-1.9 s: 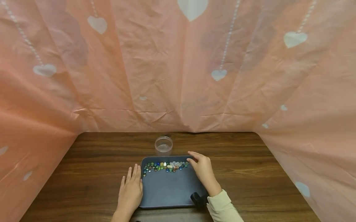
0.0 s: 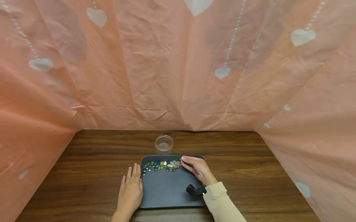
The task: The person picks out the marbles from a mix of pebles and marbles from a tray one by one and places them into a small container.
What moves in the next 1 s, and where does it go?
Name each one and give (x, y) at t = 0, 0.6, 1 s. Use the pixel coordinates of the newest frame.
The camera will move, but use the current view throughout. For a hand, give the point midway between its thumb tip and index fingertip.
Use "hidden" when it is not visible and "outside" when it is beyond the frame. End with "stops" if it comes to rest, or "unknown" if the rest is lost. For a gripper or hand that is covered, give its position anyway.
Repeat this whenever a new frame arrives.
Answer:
blue glass marble: (181, 160) (170, 142) (166, 141)
right hand: (185, 159) (174, 141) (168, 140)

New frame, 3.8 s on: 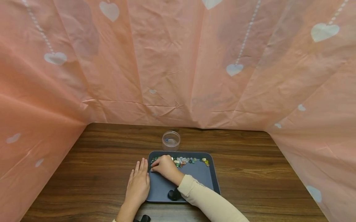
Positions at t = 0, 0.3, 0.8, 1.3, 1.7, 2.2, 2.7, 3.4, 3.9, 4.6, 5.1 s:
yellow-green glass marble: (151, 169) (151, 169) (153, 162) (163, 150) (170, 141) stops
right hand: (154, 168) (153, 168) (156, 161) (167, 150) (174, 139) (174, 138) (172, 139) (172, 138) (165, 150) (154, 165) (153, 167)

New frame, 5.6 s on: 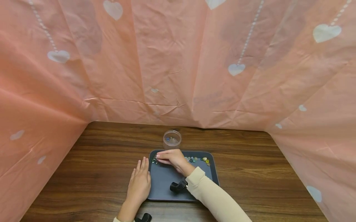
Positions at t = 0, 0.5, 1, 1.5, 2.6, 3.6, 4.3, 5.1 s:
blue glass marble: (156, 157) (169, 144) (173, 136) (172, 136) hidden hidden hidden hidden
blue glass marble: hidden hidden hidden hidden (182, 165) (182, 164) (180, 161) (187, 140)
right hand: (161, 155) (174, 143) (177, 135) (176, 136) (188, 145) (185, 164) (184, 161) (191, 139)

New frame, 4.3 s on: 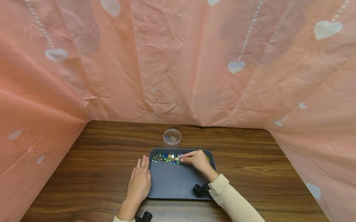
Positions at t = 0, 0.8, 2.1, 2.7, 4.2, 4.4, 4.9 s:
blue glass marble: (180, 160) (186, 139) (174, 137) (177, 139) stops
green glass marble: (178, 163) (178, 163) (178, 163) (178, 163) (178, 163) (178, 163) (183, 149)
right hand: (184, 159) (191, 138) (176, 136) (187, 140) (181, 163) (181, 163) (187, 149)

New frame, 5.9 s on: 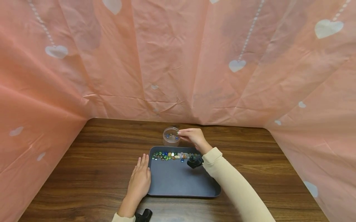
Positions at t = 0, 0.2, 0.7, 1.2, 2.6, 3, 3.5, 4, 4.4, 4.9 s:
blue glass marble: (182, 160) (182, 160) (182, 160) (182, 160) (182, 160) (181, 158) (180, 155) (183, 142) (178, 135) (173, 134)
right hand: (183, 132) (180, 133) (178, 134) (182, 134) (184, 158) (183, 159) (182, 156) (185, 143) (182, 135) (175, 134)

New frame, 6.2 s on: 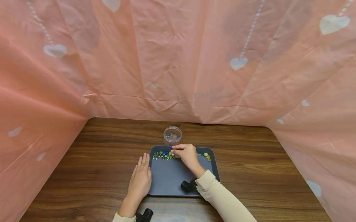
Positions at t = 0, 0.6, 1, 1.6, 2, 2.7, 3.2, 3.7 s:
green glass marble: (167, 158) (167, 158) (167, 158) (166, 159) (169, 150) (174, 134) (172, 134) (171, 135)
right hand: (175, 149) (172, 156) (168, 158) (169, 159) (174, 149) (179, 132) (175, 134) (174, 135)

